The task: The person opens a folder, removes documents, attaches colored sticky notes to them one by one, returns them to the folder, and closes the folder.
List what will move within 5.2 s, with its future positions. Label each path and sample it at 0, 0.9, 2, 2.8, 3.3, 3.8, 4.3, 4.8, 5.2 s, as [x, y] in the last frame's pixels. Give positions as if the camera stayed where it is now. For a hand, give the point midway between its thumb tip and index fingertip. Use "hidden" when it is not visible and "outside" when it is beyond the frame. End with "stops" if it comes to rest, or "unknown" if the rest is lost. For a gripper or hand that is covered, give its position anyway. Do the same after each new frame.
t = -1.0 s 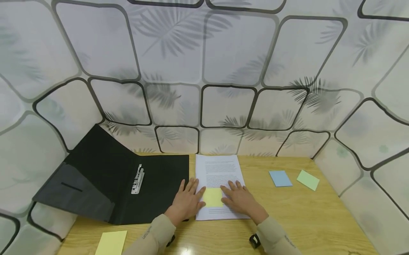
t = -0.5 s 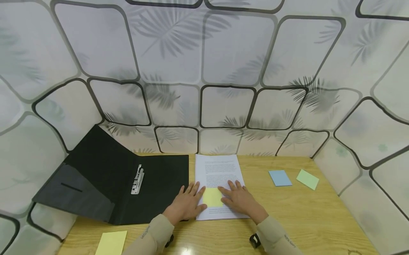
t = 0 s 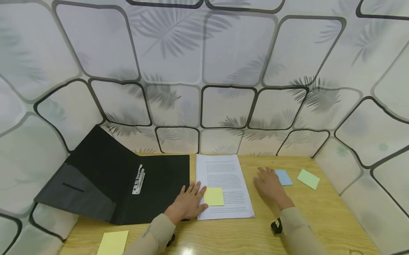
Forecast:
blue sticky note pad: [283, 178] [275, 175] [223, 186] [212, 189] [208, 191] [207, 195] [209, 199] [211, 201] [210, 202]
single blue sticky note: hidden hidden hidden hidden hidden [207, 189] [207, 187] [209, 183] [210, 180]
right hand: [256, 173] [273, 172] [221, 183] [212, 188] [212, 193] [215, 191] [215, 188] [218, 186] [220, 182]

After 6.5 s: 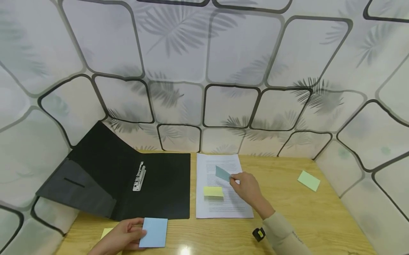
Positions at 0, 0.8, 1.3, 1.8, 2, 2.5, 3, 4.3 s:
single blue sticky note: [223, 174] [222, 174] [221, 175] [218, 176] [216, 177] [210, 182] [210, 189] [231, 182]
left hand: [149, 228] [138, 229] [153, 212] [183, 187] [192, 181] [202, 181] [203, 181] [224, 182]
right hand: [230, 178] [229, 178] [228, 179] [225, 181] [224, 182] [218, 186] [219, 178] [233, 175]

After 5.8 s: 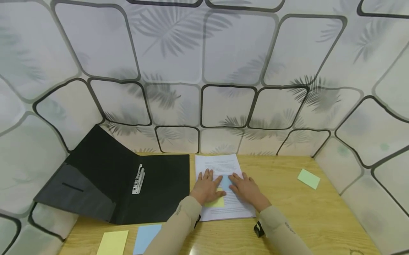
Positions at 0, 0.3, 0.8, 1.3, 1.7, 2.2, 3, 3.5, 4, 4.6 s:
printed top page of document: [222, 186] [222, 186] [222, 186] [222, 186] [222, 186] [222, 186] [222, 185] [221, 181] [217, 178] [205, 174]
left hand: [224, 184] [223, 183] [224, 183] [226, 188] [226, 204] [226, 206] [226, 210] [221, 203] [210, 191] [189, 184]

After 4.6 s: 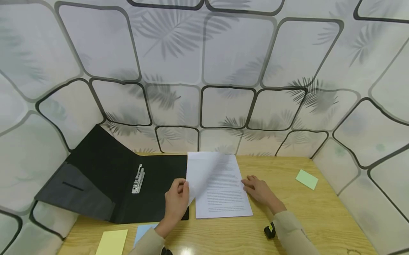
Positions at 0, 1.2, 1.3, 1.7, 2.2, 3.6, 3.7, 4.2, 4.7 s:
printed top page of document: [204, 174] [170, 174] [169, 174] [167, 176] [167, 177] [167, 182] stops
left hand: [188, 183] [157, 202] [156, 203] [155, 205] [155, 207] [203, 205] stops
right hand: [243, 183] [243, 184] [243, 184] [243, 184] [243, 184] [243, 184] [244, 183] [279, 170] [302, 176]

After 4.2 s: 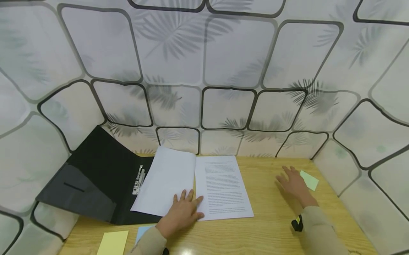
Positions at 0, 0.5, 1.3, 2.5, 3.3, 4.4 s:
green sticky note pad: [309, 180] [305, 179] [304, 180] [296, 179] [245, 182] [213, 191]
left hand: [203, 205] [203, 205] [204, 205] [203, 205] [206, 200] [205, 185]
right hand: [279, 171] [303, 178] [299, 181] [294, 178] [246, 183] [213, 193]

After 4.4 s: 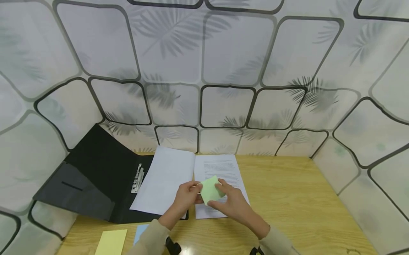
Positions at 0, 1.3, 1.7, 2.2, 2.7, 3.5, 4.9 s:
green sticky note pad: [212, 190] [209, 205] [208, 208] [202, 215] [183, 229] [178, 233] [181, 233]
single green sticky note: hidden [207, 193] [209, 188] [222, 175] [222, 177] [222, 179] [209, 192]
left hand: [204, 184] [203, 193] [203, 199] [196, 210] [178, 224] [170, 228] [201, 186]
right hand: [212, 192] [214, 194] [217, 190] [229, 179] [229, 184] [227, 185] [217, 186]

